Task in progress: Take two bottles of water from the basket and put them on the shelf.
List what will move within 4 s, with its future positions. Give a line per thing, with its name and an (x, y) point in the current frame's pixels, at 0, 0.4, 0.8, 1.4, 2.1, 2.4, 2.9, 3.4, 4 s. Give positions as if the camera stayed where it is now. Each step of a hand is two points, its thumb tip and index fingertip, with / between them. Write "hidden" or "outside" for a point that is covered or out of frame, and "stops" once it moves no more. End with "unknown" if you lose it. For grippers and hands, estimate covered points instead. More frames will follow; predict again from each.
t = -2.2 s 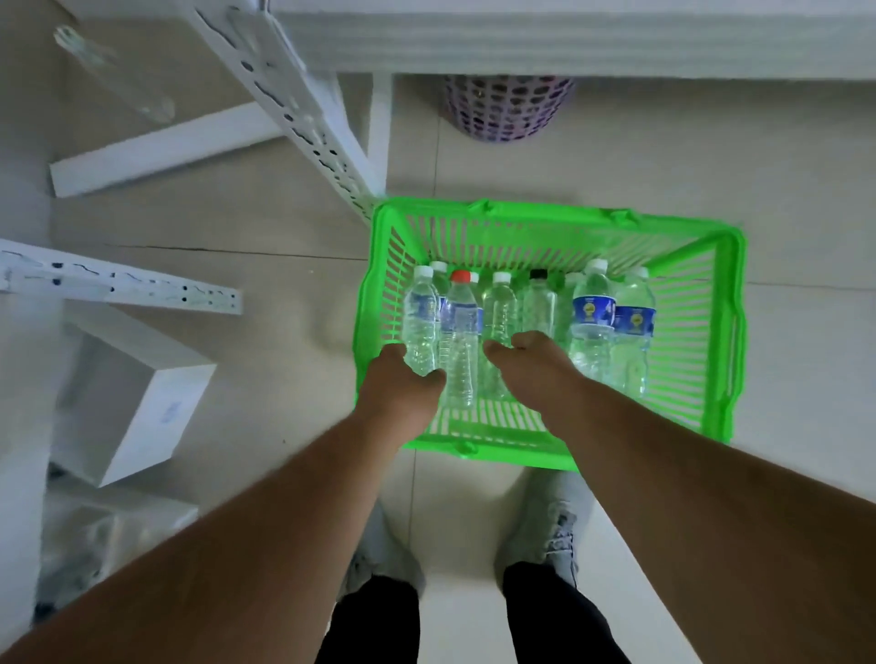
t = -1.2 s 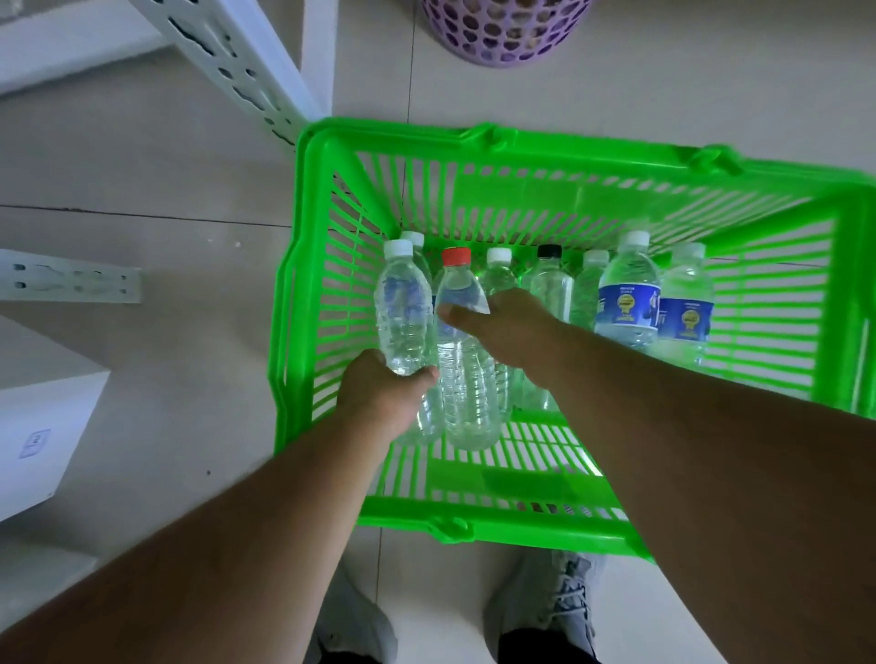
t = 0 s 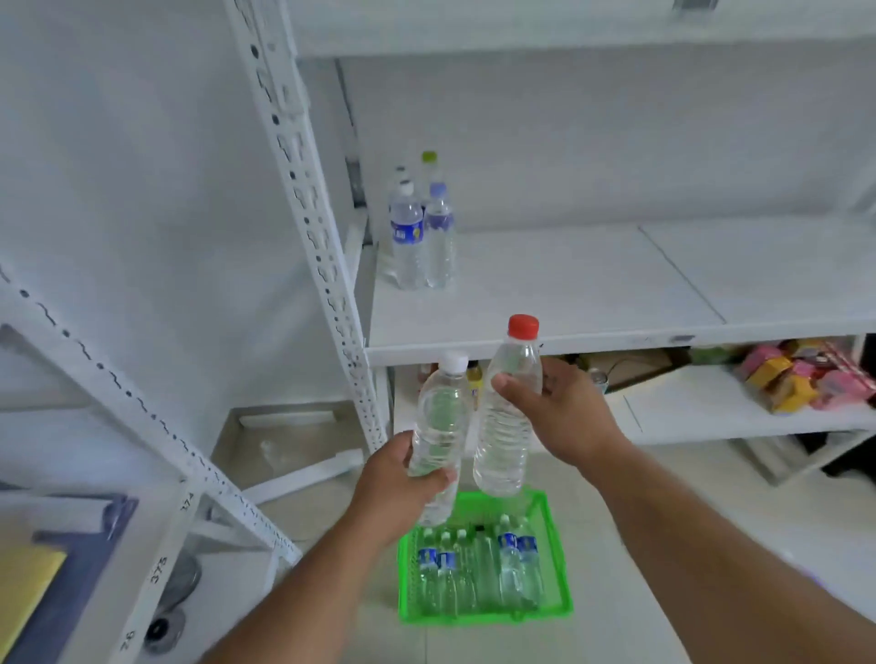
clear bottle with white cap: (441, 438) (468, 393) (505, 384) (443, 305) (412, 253) stops
clear bottle with red cap: (509, 407) (616, 390) (664, 379) (529, 270) (463, 234) (455, 232) (447, 229) (445, 238) (447, 241)
left hand: (451, 477)/(440, 452) (491, 440)/(473, 409) (536, 431)/(516, 401) (467, 331)/(447, 312) (428, 277)/(410, 262) (433, 268)/(412, 259) (425, 270)/(413, 255) (425, 266)/(409, 253) (421, 285)/(390, 268)
right hand: (497, 378)/(507, 384) (580, 333)/(586, 339) (619, 330)/(626, 328) (509, 244)/(515, 247) (452, 224)/(458, 222) (443, 227)/(451, 223) (435, 230)/(440, 219) (442, 251)/(456, 236) (449, 269)/(469, 256)

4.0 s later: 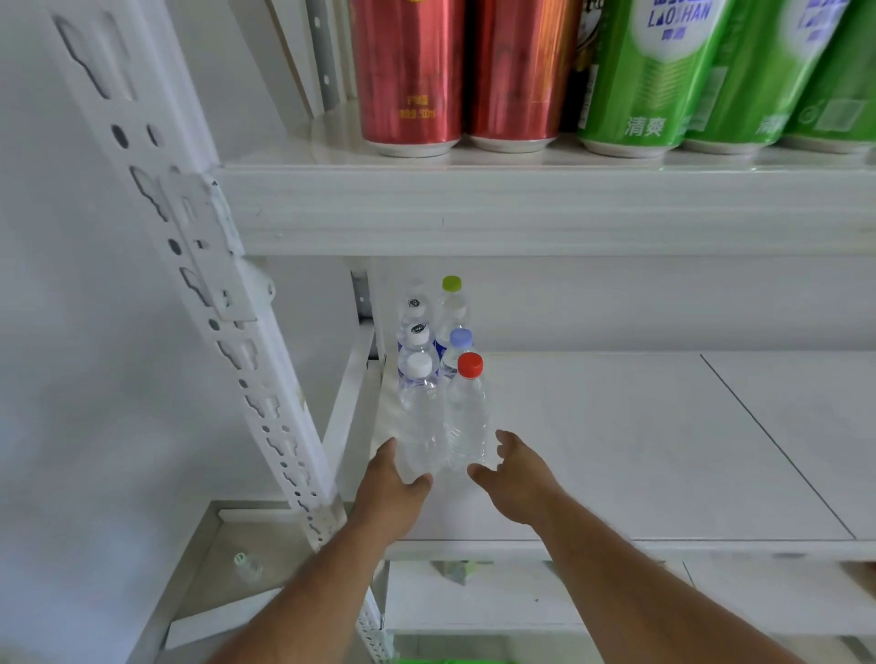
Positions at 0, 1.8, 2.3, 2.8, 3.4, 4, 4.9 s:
left hand: (430, 474)/(392, 436) outside outside outside outside outside outside
right hand: (470, 463)/(497, 431) outside outside outside outside outside outside

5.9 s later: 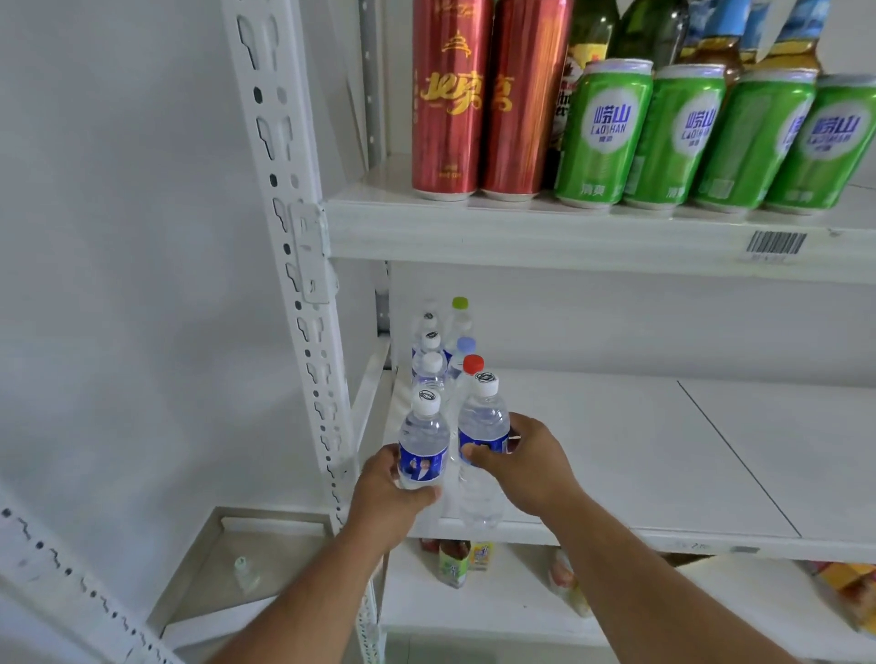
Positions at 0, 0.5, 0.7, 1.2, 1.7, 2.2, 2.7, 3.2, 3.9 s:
water bottle with blue label: (423, 461) (426, 433) stops
water bottle with blue label: (483, 449) (478, 427) (475, 430) (477, 437) stops
left hand: (441, 491)/(415, 451) (445, 459)/(423, 427) (449, 457)/(427, 425) (447, 460)/(429, 429) (447, 461)/(427, 432) (447, 467)/(424, 433) (435, 485)/(408, 442) (449, 530)/(417, 478) outside
right hand: (468, 449)/(477, 428) (465, 427)/(479, 408) (463, 434)/(479, 411) (467, 451)/(479, 424) (463, 452)/(481, 424) (467, 462)/(484, 432) (474, 484)/(501, 449) (487, 531)/(505, 487) outside

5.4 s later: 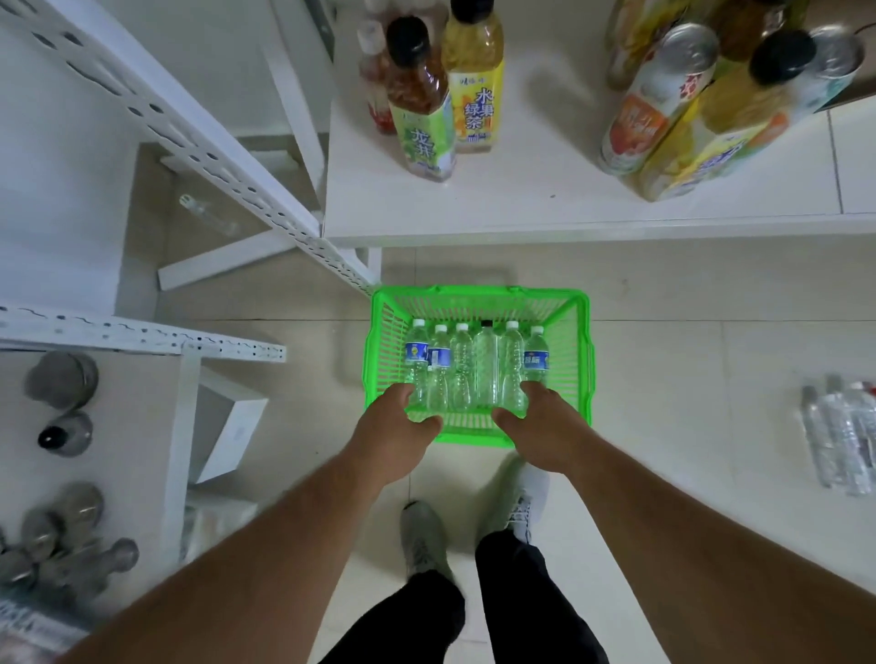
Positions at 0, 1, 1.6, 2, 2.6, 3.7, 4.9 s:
clear bottle with white cap: (461, 367) (461, 367) (461, 363) (460, 368) (444, 345) hidden hidden
clear bottle with black cap: (486, 364) (486, 364) (485, 362) (485, 361) (486, 338) hidden hidden
left hand: (440, 417)/(410, 385) (465, 384)/(450, 372) (474, 377)/(450, 370) (476, 379)/(446, 373) (464, 372)/(445, 366) unknown
right hand: (494, 408)/(526, 381) (486, 353)/(496, 354) (477, 339)/(482, 350) (465, 338)/(490, 346) (470, 315)/(489, 325) unknown

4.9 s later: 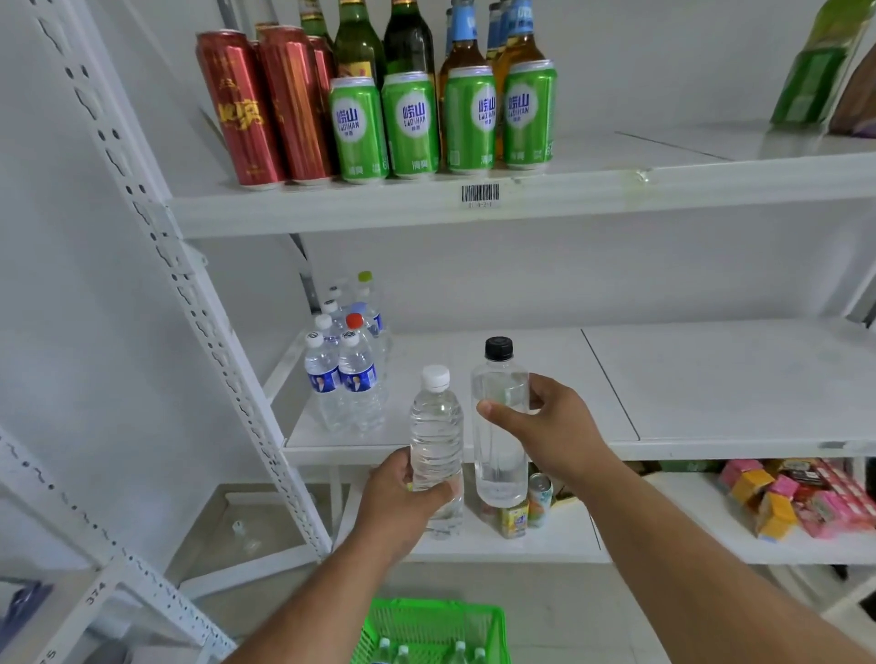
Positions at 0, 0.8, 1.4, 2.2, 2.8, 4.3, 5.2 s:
clear bottle with white cap: (437, 450) (416, 376) (420, 342) (415, 320) stops
clear bottle with black cap: (501, 423) (461, 363) (457, 335) (446, 326) (440, 319) stops
left hand: (458, 486)/(443, 461) (424, 392)/(410, 377) (433, 352)/(419, 342) (427, 328)/(416, 324) (425, 325)/(413, 320) (401, 418)/(404, 384) (364, 614)/(368, 568)
right hand: (484, 400)/(495, 393) (442, 347)/(455, 345) (442, 318)/(451, 311) (433, 309)/(448, 300) (428, 305)/(437, 305) (431, 410)/(447, 388) (424, 606)/(449, 577)

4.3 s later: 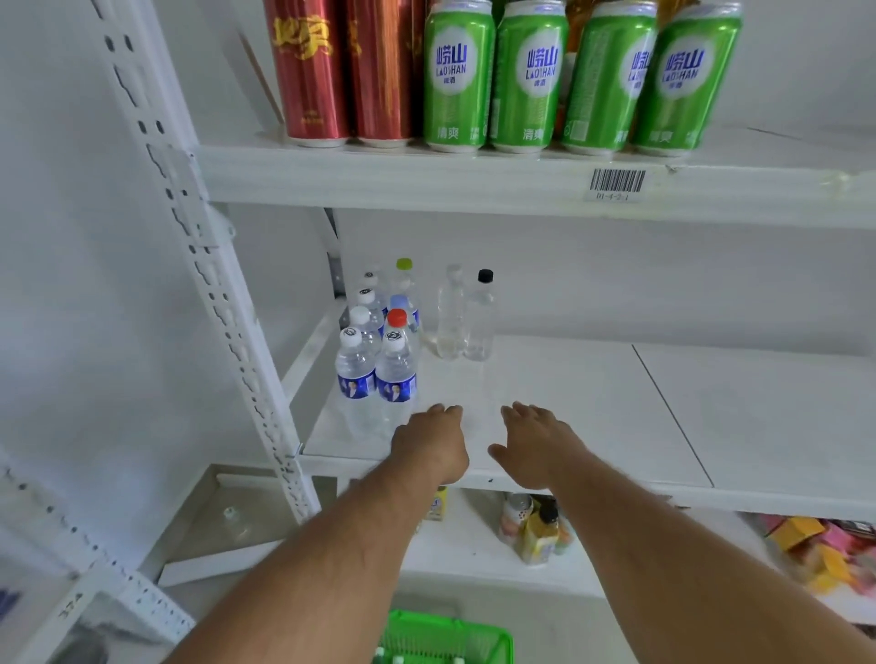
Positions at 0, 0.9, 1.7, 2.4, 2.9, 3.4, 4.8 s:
clear bottle with white cap: hidden outside outside outside outside outside (400, 539)
water bottle with blue label: hidden outside outside outside outside outside (483, 541)
left hand: (453, 447)/(455, 402) outside/(395, 614) outside outside outside outside (408, 594)/(400, 545)
right hand: (491, 441)/(507, 412) outside/(491, 635) outside outside outside outside (472, 507)/(488, 491)

